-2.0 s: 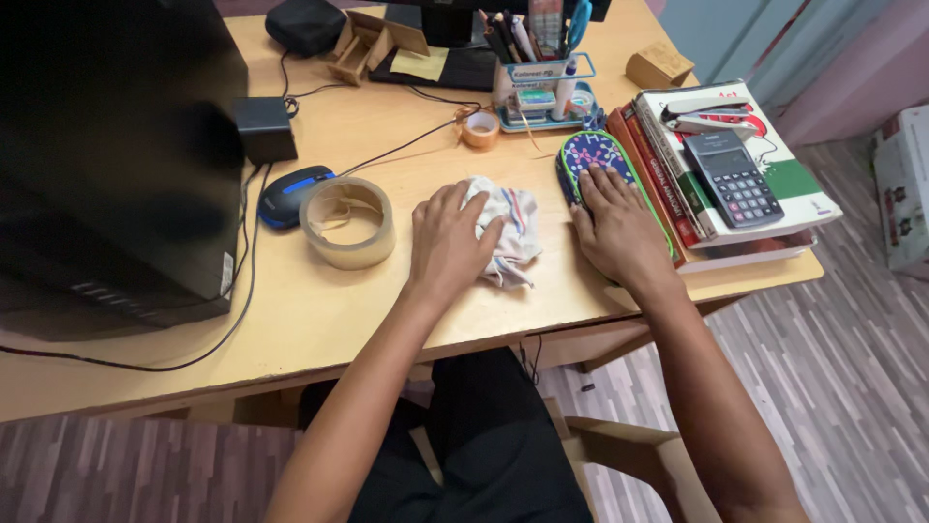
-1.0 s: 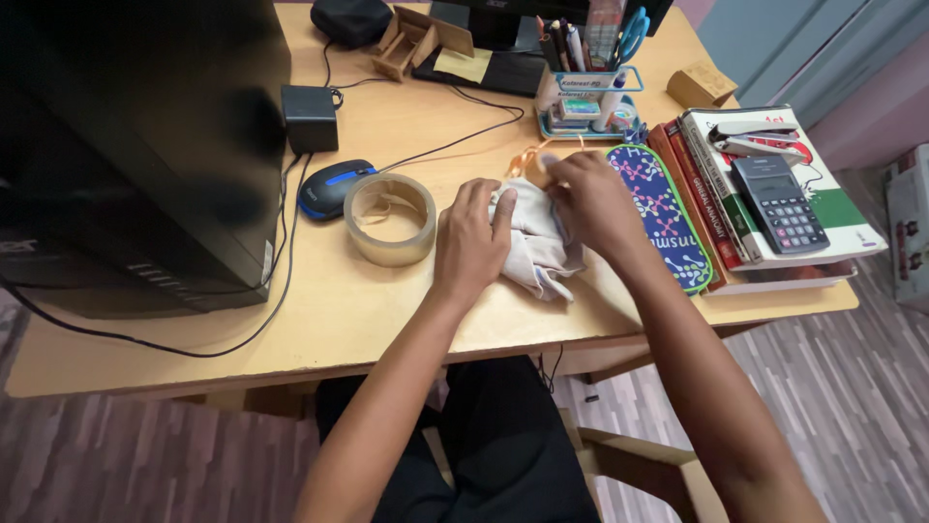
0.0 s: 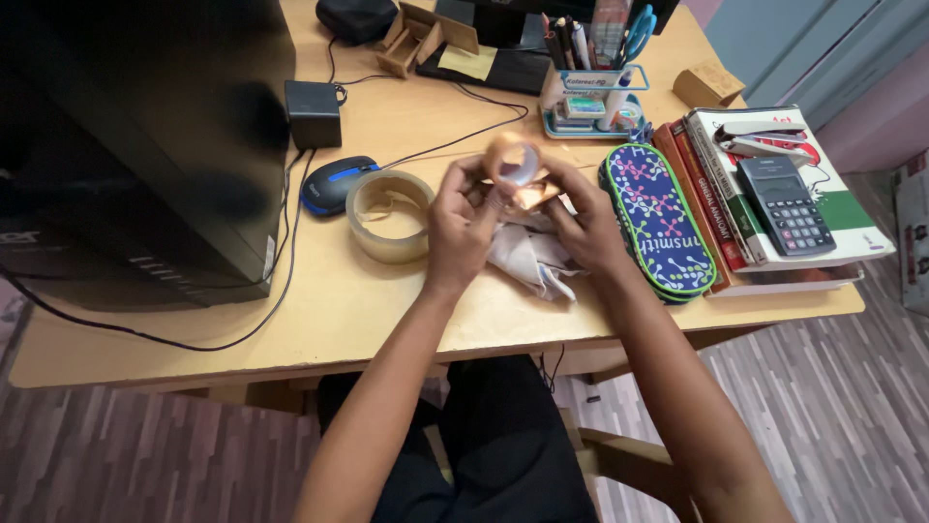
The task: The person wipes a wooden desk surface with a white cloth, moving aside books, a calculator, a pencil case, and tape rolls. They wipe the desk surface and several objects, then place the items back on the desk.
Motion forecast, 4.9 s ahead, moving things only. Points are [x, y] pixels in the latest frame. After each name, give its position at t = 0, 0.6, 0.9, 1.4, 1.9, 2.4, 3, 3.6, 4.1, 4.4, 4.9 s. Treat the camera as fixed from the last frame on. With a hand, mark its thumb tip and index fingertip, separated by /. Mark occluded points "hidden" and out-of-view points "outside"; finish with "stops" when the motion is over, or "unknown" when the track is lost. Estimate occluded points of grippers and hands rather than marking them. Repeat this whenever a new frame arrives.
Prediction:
small orange ribbon roll: [512, 161] [483, 147] [526, 175] [526, 199] [553, 274] [517, 171] [526, 189] [539, 198] [559, 179] [544, 186] [523, 172]
left hand: [509, 186]/[499, 162] [479, 167]/[474, 152] [509, 185]/[506, 153] [506, 187]/[524, 174] [547, 244]/[569, 247] [483, 171]/[503, 157] [528, 203]/[505, 176] [509, 190]/[511, 185] [540, 223]/[541, 211] [550, 234]/[554, 220] [510, 189]/[513, 203]
right hand: [544, 199]/[535, 158] [605, 197]/[602, 124] [518, 222]/[536, 144] [575, 169]/[567, 152] [548, 189]/[539, 161] [589, 162]/[593, 165] [542, 194]/[539, 163] [538, 199]/[543, 157] [570, 166]/[571, 139] [555, 172]/[559, 144] [545, 191]/[551, 158]

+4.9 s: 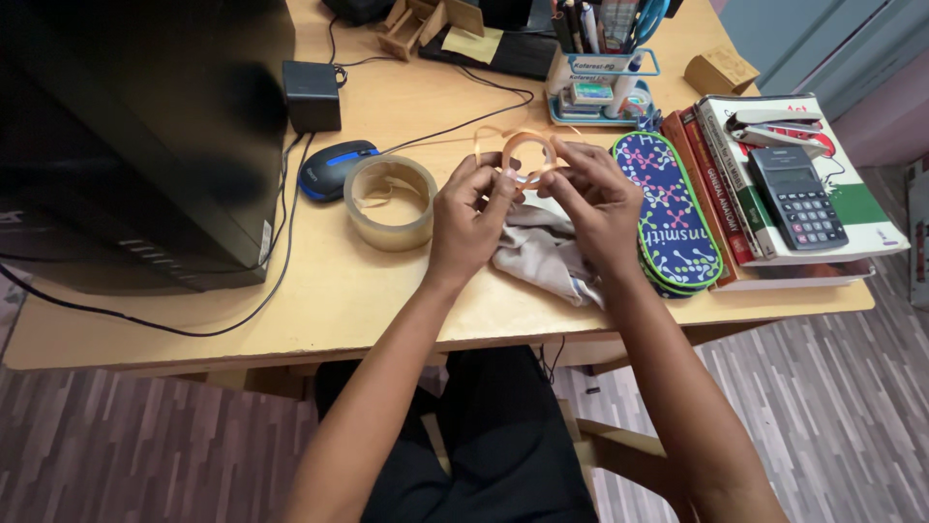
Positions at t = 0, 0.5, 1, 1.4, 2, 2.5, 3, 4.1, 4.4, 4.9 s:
small orange ribbon roll: [528, 158] [565, 159] [530, 205] [546, 187] [548, 157] [533, 169] [536, 166] [534, 166] [531, 173] [517, 188]
left hand: [515, 175]/[518, 190] [538, 192]/[513, 192] [512, 169]/[506, 163] [501, 163]/[500, 163] [558, 228]/[556, 214] [551, 225]/[547, 211] [529, 181]/[517, 164] [534, 181]/[514, 153] [528, 184]/[518, 143] [529, 181]/[490, 131]
right hand: [551, 178]/[558, 144] [586, 152]/[585, 130] [543, 196]/[541, 171] [560, 177]/[557, 155] [557, 174]/[572, 138] [538, 187]/[553, 149] [539, 186]/[555, 148] [550, 186]/[556, 160] [560, 174]/[554, 156] [540, 203]/[542, 165]

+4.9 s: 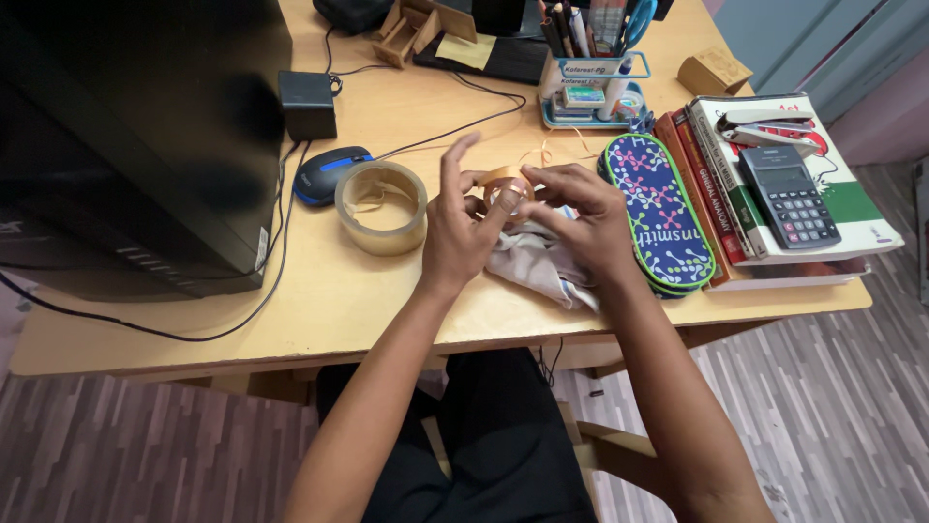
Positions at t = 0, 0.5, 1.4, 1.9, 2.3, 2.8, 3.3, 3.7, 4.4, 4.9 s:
small orange ribbon roll: [507, 193] [512, 200] [536, 165] [517, 161] [492, 147] [494, 151] [520, 188] [522, 191] [500, 162] [515, 185]
white striped cloth: [541, 261] [541, 261] [541, 261] [541, 261] [541, 261] [548, 241] [543, 249] stops
left hand: [516, 185]/[478, 138] [497, 175]/[501, 170] [530, 206]/[529, 203] [502, 177]/[514, 159] [478, 165]/[495, 154] [481, 165]/[495, 164] [511, 191]/[514, 194] [530, 210]/[514, 198] [491, 175]/[497, 178] [485, 177]/[497, 187]
right hand: [529, 207]/[530, 169] [530, 198]/[528, 172] [558, 168]/[562, 137] [538, 182]/[538, 160] [513, 214]/[512, 185] [554, 168]/[555, 164] [555, 169]/[555, 159] [534, 163]/[535, 143] [519, 208]/[512, 192] [539, 199]/[535, 185]

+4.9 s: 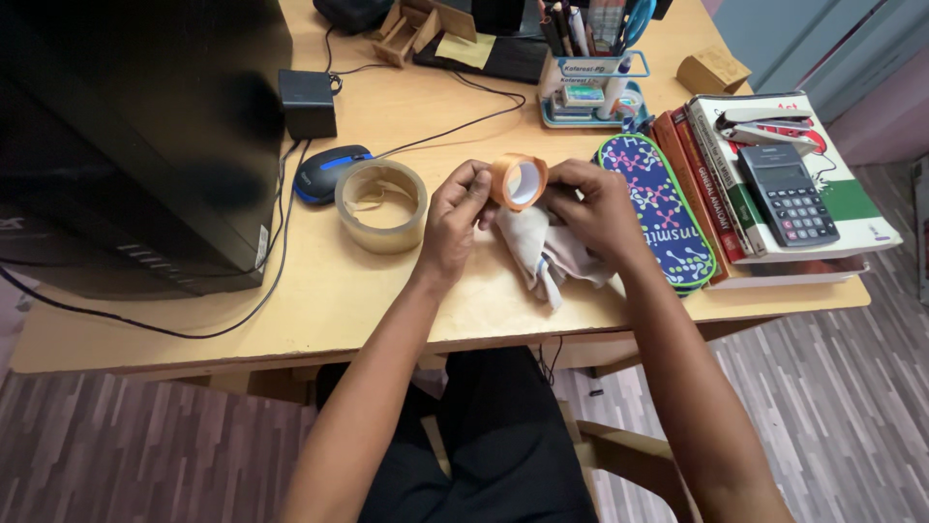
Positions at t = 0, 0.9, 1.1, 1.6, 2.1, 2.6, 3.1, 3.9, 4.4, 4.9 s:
small orange ribbon roll: [518, 182] [519, 179] [520, 175] [502, 163] [478, 153] [489, 162] [511, 182] [549, 187] [499, 156] [532, 208]
left hand: [488, 174]/[500, 184] [499, 173]/[495, 183] [503, 176]/[498, 180] [497, 175]/[487, 179] [475, 163]/[475, 177] [479, 165]/[480, 174] [510, 186]/[500, 185] [531, 207]/[526, 193] [489, 172]/[488, 168] [530, 209]/[514, 210]
right hand: [542, 196]/[538, 182] [547, 146]/[554, 139] [549, 140]/[557, 134] [523, 164]/[527, 156] [506, 230]/[504, 223] [532, 211]/[530, 205] [588, 128]/[579, 132] [555, 145]/[548, 148] [538, 190]/[534, 179] [554, 145]/[551, 135]

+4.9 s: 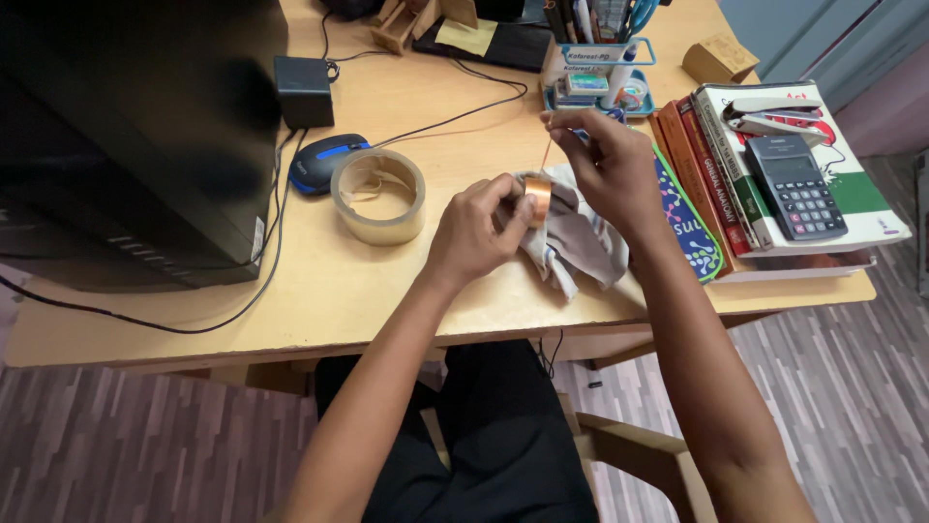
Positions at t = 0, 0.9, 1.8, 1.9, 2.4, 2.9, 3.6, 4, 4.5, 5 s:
small orange ribbon roll: [534, 200] [510, 172] [493, 159] [498, 163] [523, 191] [523, 182] [536, 153] [573, 120] [578, 139] [564, 137]
left hand: [532, 202]/[516, 202] [486, 159]/[491, 180] [482, 155]/[481, 175] [480, 156]/[485, 176] [513, 177]/[504, 192] [514, 173]/[505, 186] [519, 173]/[508, 163] [544, 220]/[552, 222] [451, 149]/[478, 165] [506, 166]/[455, 117]
right hand: [558, 136]/[555, 125] [533, 201]/[522, 190] [516, 226]/[511, 218] [521, 218]/[515, 213] [545, 163]/[540, 162] [548, 154]/[529, 148] [525, 183]/[542, 119] [556, 142]/[577, 100] [568, 157]/[578, 122] [552, 168]/[571, 109]

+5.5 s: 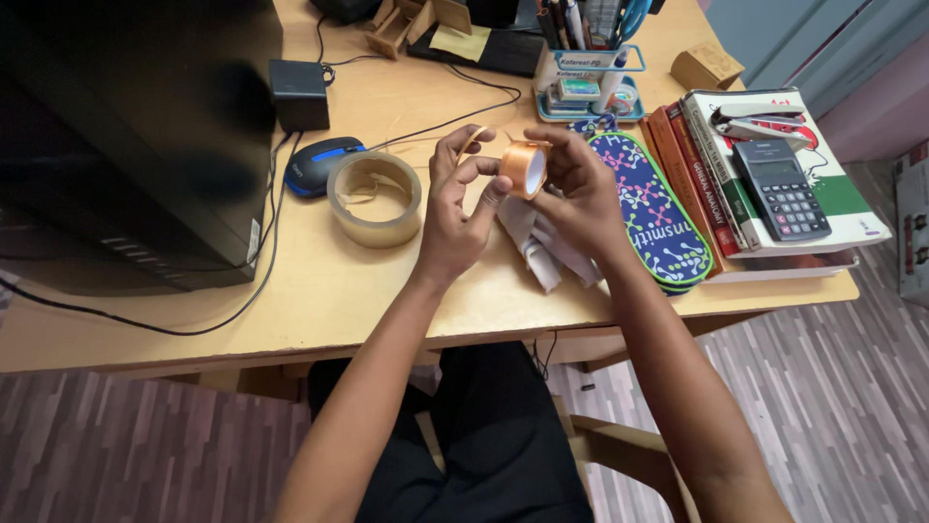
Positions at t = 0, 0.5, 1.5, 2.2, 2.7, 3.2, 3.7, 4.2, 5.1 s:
small orange ribbon roll: [524, 169] [547, 204] [485, 156] [527, 172] [484, 107] [491, 102] [505, 142] [482, 115] [568, 128]
left hand: [511, 182]/[507, 171] [537, 219]/[526, 208] [484, 164]/[479, 168] [517, 182]/[518, 180] [496, 111]/[480, 123] [486, 104]/[487, 112] [508, 147]/[493, 150] [479, 113]/[477, 122] [553, 163]/[541, 131]
right hand: [517, 190]/[526, 141] [554, 133]/[553, 131] [523, 230]/[514, 224] [542, 191]/[534, 186] [522, 108]/[523, 101] [505, 138]/[491, 149] [525, 134]/[523, 123] [505, 151]/[499, 141] [577, 125]/[565, 106]

